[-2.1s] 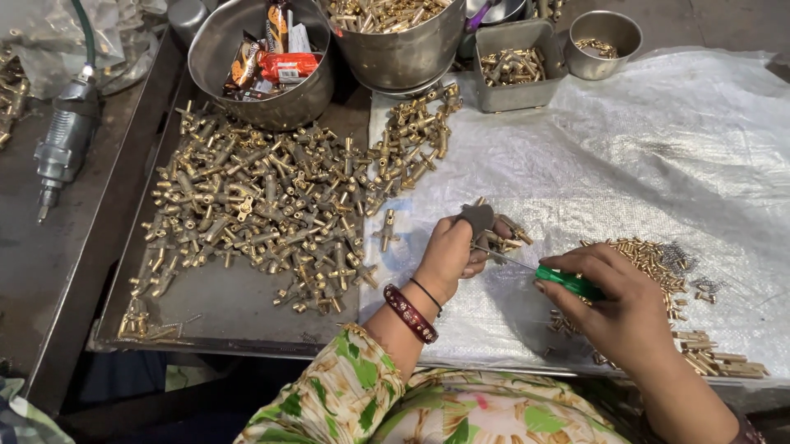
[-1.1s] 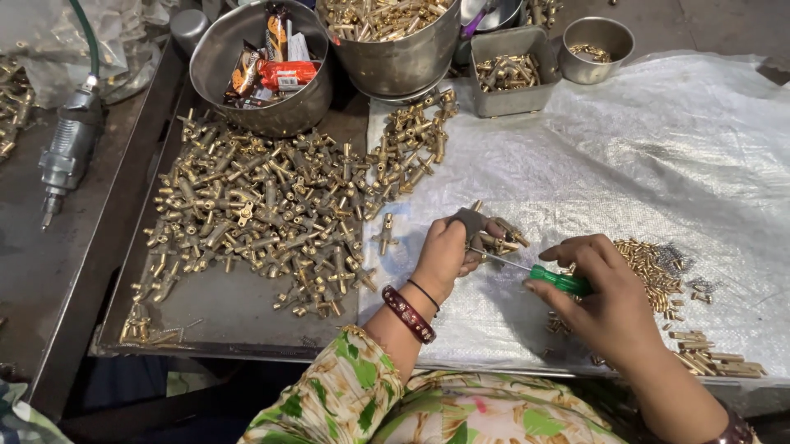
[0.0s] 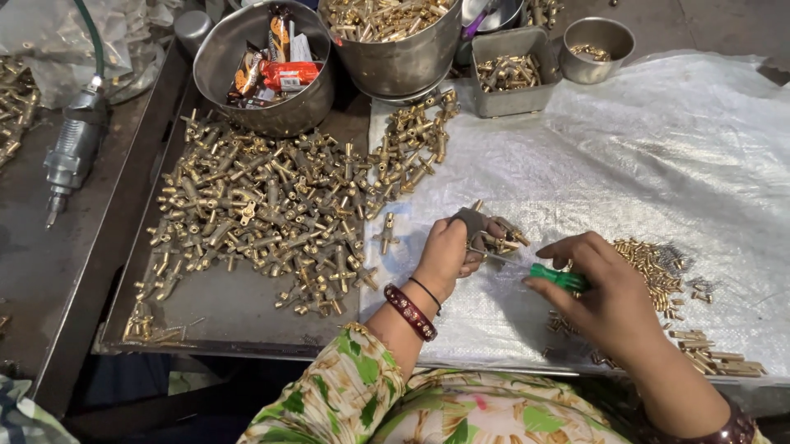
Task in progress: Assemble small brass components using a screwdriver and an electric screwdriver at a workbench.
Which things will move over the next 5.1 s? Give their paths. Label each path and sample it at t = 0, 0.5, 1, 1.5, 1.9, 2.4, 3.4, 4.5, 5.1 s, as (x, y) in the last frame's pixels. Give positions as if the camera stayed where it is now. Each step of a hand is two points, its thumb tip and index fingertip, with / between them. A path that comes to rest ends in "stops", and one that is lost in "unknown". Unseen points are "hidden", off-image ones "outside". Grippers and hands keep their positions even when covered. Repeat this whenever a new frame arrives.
green-handled screwdriver: (536, 270) (533, 271) (545, 258) (537, 276) (585, 256) (572, 276) (528, 312) (528, 302) (522, 309)
brass valve body: (388, 233) (388, 233) (388, 233) (388, 233) (393, 230) (400, 225) (452, 276) stops
left hand: (472, 218)/(494, 234) (470, 221)/(492, 236) (474, 224)/(498, 236) (471, 221)/(496, 236) (420, 227)/(444, 198) (404, 234)/(419, 219) (452, 242)/(475, 268) stops
right hand: (535, 283)/(545, 265) (534, 285)/(545, 264) (540, 274)/(549, 255) (538, 291)/(542, 271) (581, 272)/(594, 252) (570, 290)/(580, 268) (534, 330)/(536, 307) (532, 322)/(551, 300) (522, 322)/(525, 296)

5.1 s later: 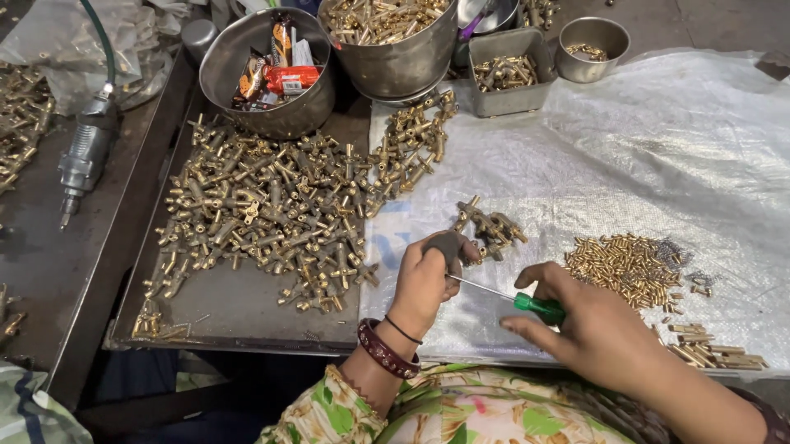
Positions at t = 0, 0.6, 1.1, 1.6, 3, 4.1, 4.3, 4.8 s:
right hand: (518, 314)/(521, 289) (525, 311)/(523, 284) (525, 313)/(525, 287) (524, 321)/(536, 297) (517, 314)/(535, 289) stops

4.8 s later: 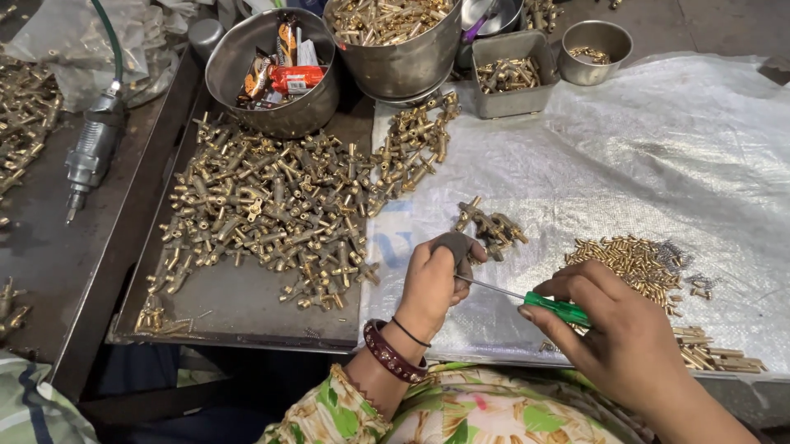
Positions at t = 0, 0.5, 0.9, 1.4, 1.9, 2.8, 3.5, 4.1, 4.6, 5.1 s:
green-handled screwdriver: (530, 298) (527, 303) (526, 300) (525, 301) (523, 302) (556, 267) (560, 274) (525, 296) (551, 277) (595, 258)
brass valve body: (458, 271) (457, 272) (456, 271) (455, 272) (455, 271) (472, 242) hidden hidden hidden hidden
brass valve body: (369, 273) (369, 273) (369, 273) (369, 273) (369, 273) (369, 273) (385, 257) (450, 264) (451, 251) (520, 289)
left hand: (456, 242)/(478, 259) (456, 243)/(478, 260) (454, 244)/(477, 260) (453, 247)/(476, 261) (453, 245)/(477, 259) (465, 242)/(473, 220) (384, 270)/(397, 254) (453, 228)/(459, 257) (438, 220)/(468, 233) (375, 251)/(356, 224)
right hand: (526, 317)/(545, 292) (527, 323)/(538, 297) (528, 321)/(541, 291) (525, 323)/(539, 294) (523, 321)/(535, 294) (564, 276)/(553, 275) (567, 287)/(564, 270) (527, 312)/(526, 286) (550, 294)/(553, 269) (593, 272)/(602, 249)

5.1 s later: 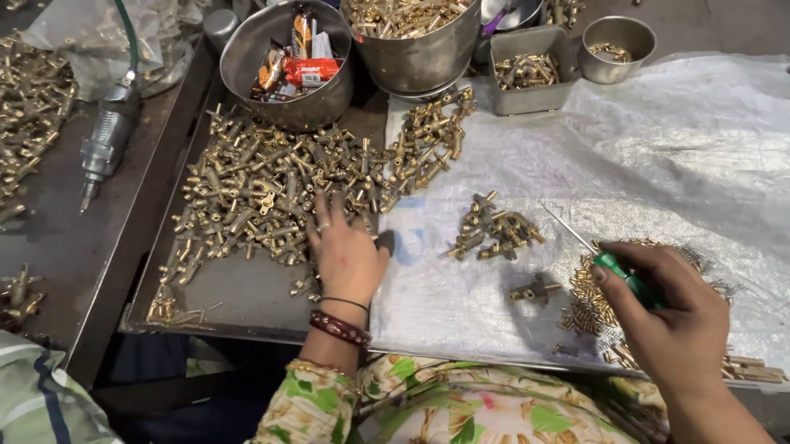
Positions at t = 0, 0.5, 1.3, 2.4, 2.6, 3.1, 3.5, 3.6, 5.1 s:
green-handled screwdriver: (601, 258) (570, 275) (526, 304) (528, 304) (527, 303) (525, 300) stops
brass valve body: hidden (420, 249) (456, 270) stops
left hand: (378, 247)/(359, 219) (416, 233)/(435, 229) (463, 236)/(487, 270) (468, 246)/(488, 269) stops
right hand: (599, 271)/(609, 249) (569, 294)/(576, 265) (533, 325)/(532, 298) (530, 323)/(531, 298) (526, 319)/(536, 293) (525, 318)/(536, 294) (531, 315)/(536, 289) (531, 315)/(535, 288) (528, 313)/(541, 288)

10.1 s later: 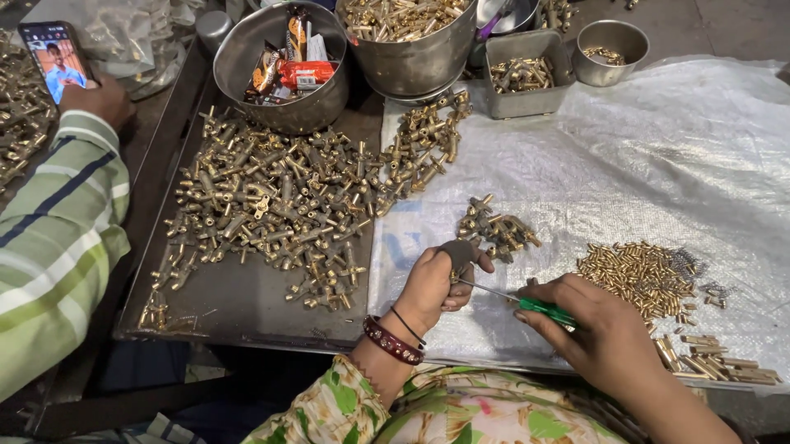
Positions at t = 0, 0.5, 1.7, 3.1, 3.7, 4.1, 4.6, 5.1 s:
green-handled screwdriver: (522, 302) (545, 285) (590, 284) (524, 284) (520, 295) (517, 295) (518, 295) (524, 293)
brass valve body: (457, 273) (462, 255) hidden hidden hidden hidden hidden hidden
left hand: (465, 250)/(485, 269) (455, 247)/(468, 252) (310, 227)/(321, 187) (459, 233)/(469, 242) (449, 221)/(467, 259) (454, 233)/(466, 254) (452, 246)/(472, 258) (452, 249)/(472, 259)
right hand: (525, 323)/(530, 299) (552, 293)/(545, 287) (599, 298)/(593, 279) (531, 302)/(530, 277) (525, 311)/(523, 287) (527, 313)/(521, 289) (520, 314)/(523, 288) (522, 310)/(534, 292)

